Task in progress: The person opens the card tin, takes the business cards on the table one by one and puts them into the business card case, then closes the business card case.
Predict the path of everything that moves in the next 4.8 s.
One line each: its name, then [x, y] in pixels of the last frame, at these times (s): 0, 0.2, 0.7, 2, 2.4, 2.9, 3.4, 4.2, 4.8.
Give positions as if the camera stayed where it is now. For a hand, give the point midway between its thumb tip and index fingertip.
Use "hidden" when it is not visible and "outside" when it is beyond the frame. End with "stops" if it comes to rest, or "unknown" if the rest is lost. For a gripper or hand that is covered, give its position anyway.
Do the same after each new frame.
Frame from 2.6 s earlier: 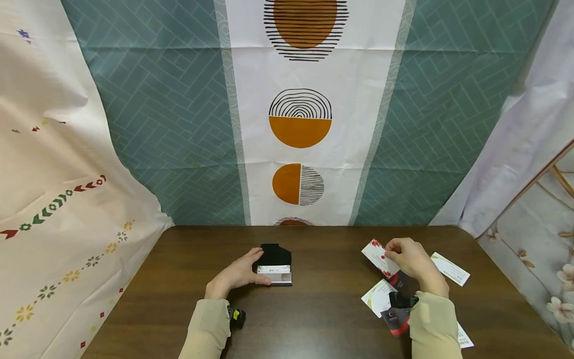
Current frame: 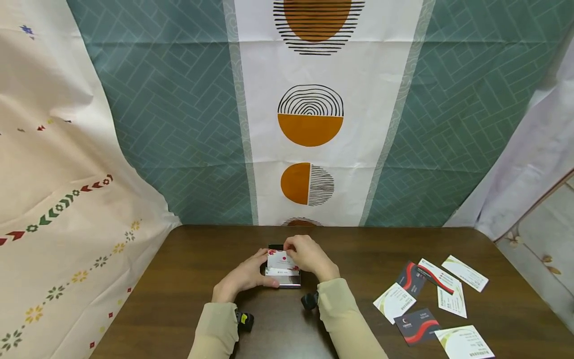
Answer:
white business card with red flowers: [282, 260] [281, 259] [281, 264] [280, 272] stops
right hand: [283, 253] [283, 252] [282, 256] [283, 269] [281, 267] [294, 258] [330, 254] [407, 273] [443, 279]

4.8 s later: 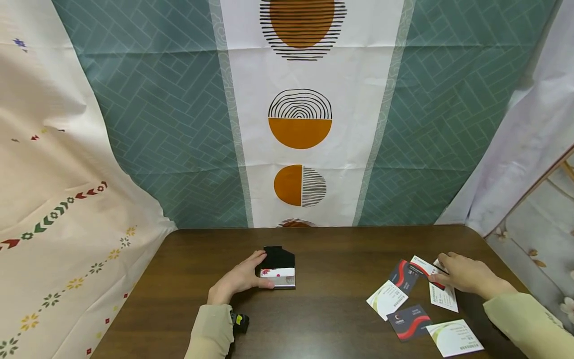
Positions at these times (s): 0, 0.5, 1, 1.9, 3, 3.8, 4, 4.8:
white business card with red and black wave: [428, 271] [428, 272] [430, 272] [400, 254] [343, 259] [301, 256] [293, 254] [279, 259]
right hand: [434, 275] [435, 277] [436, 276] [410, 259] [349, 260] [303, 255] [295, 253] [280, 255]

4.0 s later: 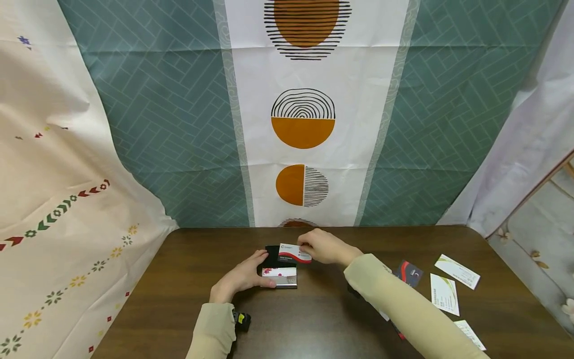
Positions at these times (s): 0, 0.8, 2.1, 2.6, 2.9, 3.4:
white business card with red and black wave: [295, 253] [280, 259] [278, 272] stops
right hand: [297, 252] [282, 254] [282, 270] [282, 272] [281, 271] [286, 258]

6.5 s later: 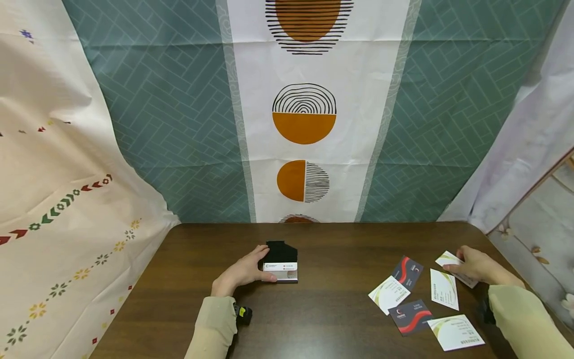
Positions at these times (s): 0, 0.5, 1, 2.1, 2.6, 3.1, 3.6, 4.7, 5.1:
white business card with green curve: [455, 267] [456, 268] hidden [309, 250] [291, 249] [280, 253] [276, 260] [274, 268] [273, 268]

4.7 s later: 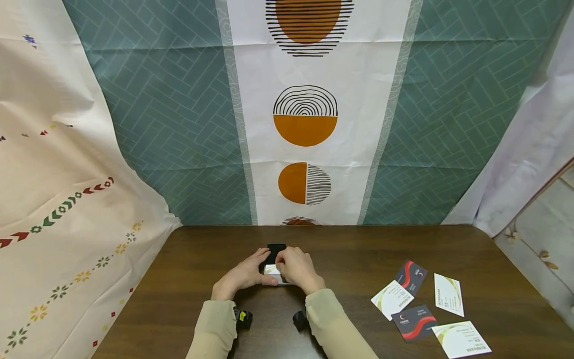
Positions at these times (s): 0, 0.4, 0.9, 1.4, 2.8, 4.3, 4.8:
right hand: [274, 267] [273, 268] [272, 269] [279, 262] [349, 265] [396, 300] [393, 297]

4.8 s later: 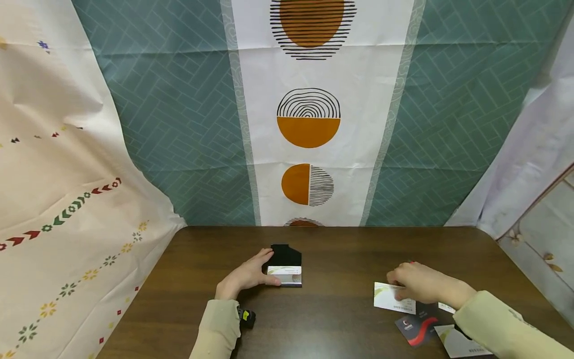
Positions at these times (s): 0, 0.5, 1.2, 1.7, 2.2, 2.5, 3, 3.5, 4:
white business card with green curve: [395, 298] [366, 279] [317, 258] [296, 254] [288, 253] [286, 253] [284, 253] [284, 257] [284, 262]
right hand: [396, 298] [370, 279] [322, 252] [300, 249] [292, 248] [289, 248] [287, 248] [287, 250] [285, 254]

